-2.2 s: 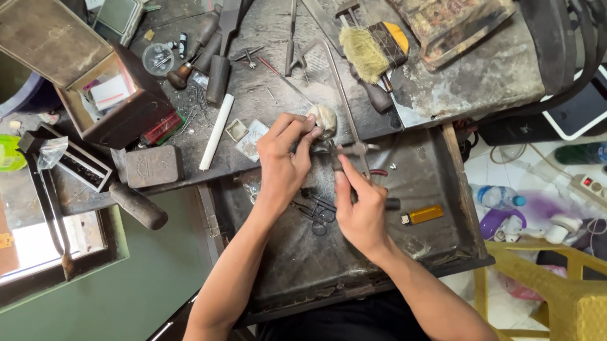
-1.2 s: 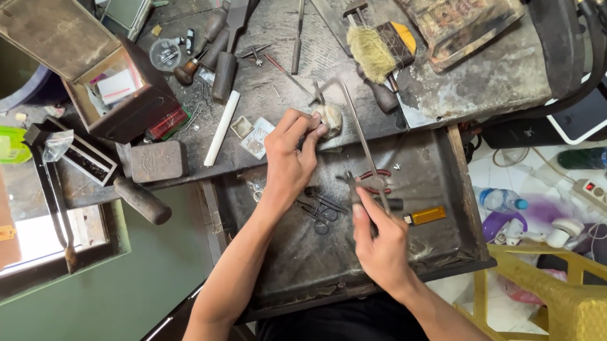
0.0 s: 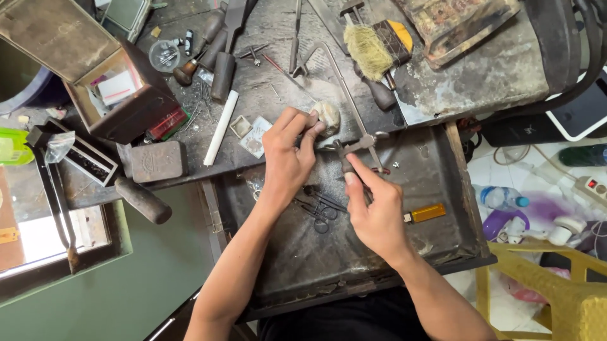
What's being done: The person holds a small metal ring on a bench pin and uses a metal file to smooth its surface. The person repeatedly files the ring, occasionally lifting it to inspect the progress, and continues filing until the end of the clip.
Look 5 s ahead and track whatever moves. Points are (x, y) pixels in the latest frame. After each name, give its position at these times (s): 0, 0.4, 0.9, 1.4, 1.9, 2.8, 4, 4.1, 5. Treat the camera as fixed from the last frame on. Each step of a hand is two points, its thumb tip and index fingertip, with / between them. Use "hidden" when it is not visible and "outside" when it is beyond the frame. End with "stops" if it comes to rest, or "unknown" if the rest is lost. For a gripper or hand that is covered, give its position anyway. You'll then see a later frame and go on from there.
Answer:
jeweler's saw with metal frame: (355, 112) (356, 117) (366, 144) (378, 137) (393, 124) (354, 128) (346, 152) (356, 136) (358, 115)
small silver ring: (317, 119) (317, 120) (316, 119) (316, 119) (306, 119) (287, 119) (287, 119) (287, 119) (321, 121)
white candle stick: (221, 128) (221, 128) (221, 128) (221, 128) (221, 128) (224, 116) (221, 110) (206, 116) (190, 121)
left hand: (322, 121)/(316, 131) (322, 120)/(316, 130) (318, 121)/(312, 136) (318, 121)/(314, 133) (288, 119)/(288, 109) (222, 125)/(217, 120) (219, 119)/(224, 117) (204, 126)/(196, 111) (326, 127)/(326, 119)
right hand: (352, 178)/(348, 159) (355, 182)/(348, 162) (362, 213)/(361, 188) (364, 202)/(366, 179) (367, 191)/(374, 166) (344, 196)/(346, 173) (341, 204)/(341, 181) (349, 195)/(347, 178) (356, 180)/(353, 162)

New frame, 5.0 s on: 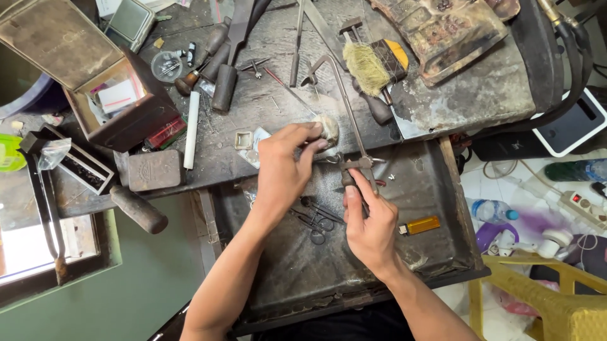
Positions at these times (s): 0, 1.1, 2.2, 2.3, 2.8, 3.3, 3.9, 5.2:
jeweler's saw with metal frame: (356, 128) (355, 146) (360, 160) (363, 152) (346, 116) (358, 158) (347, 116) (357, 156)
left hand: (324, 139)/(325, 132) (321, 134)/(317, 136) (314, 135)/(312, 145) stops
right hand: (354, 191)/(351, 174) (347, 198)/(342, 178) (351, 208)/(349, 182) (360, 219)/(359, 194) (342, 179)/(341, 157) (355, 217)/(351, 194) (343, 181)/(338, 160) (350, 209)/(346, 186)

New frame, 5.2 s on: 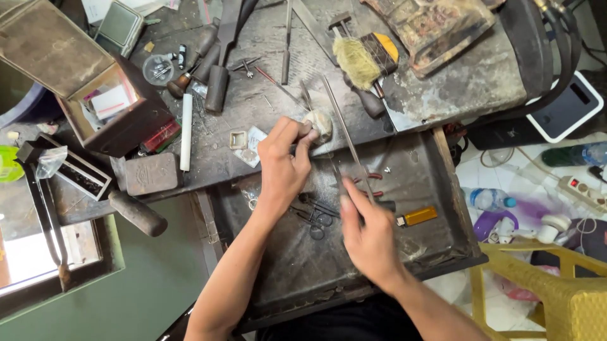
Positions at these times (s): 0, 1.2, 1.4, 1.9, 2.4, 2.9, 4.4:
jeweler's saw with metal frame: (352, 150) (342, 117) (352, 155) (344, 118) (349, 163) (341, 121) (341, 154)
right hand: (346, 203)/(342, 181) (333, 181)/(332, 158) (343, 213)/(343, 187) (330, 180)/(331, 157) (340, 221)/(338, 203) (332, 182)/(331, 161) (329, 196)/(329, 171)

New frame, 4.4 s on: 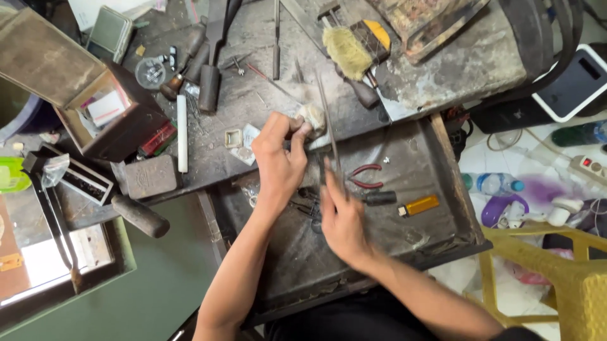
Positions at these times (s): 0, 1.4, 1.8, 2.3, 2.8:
jeweler's saw with metal frame: (333, 147) (348, 71) (361, 79) (369, 80) (370, 82)
small silver ring: (303, 123) (316, 148) (320, 153) stops
left hand: (307, 122)/(300, 135) (314, 156)/(308, 141) (323, 162)/(314, 145) (324, 162)/(315, 146) (322, 160)/(309, 136)
right hand: (323, 190)/(322, 165) (326, 155)/(337, 123) (330, 157)/(336, 131) stops

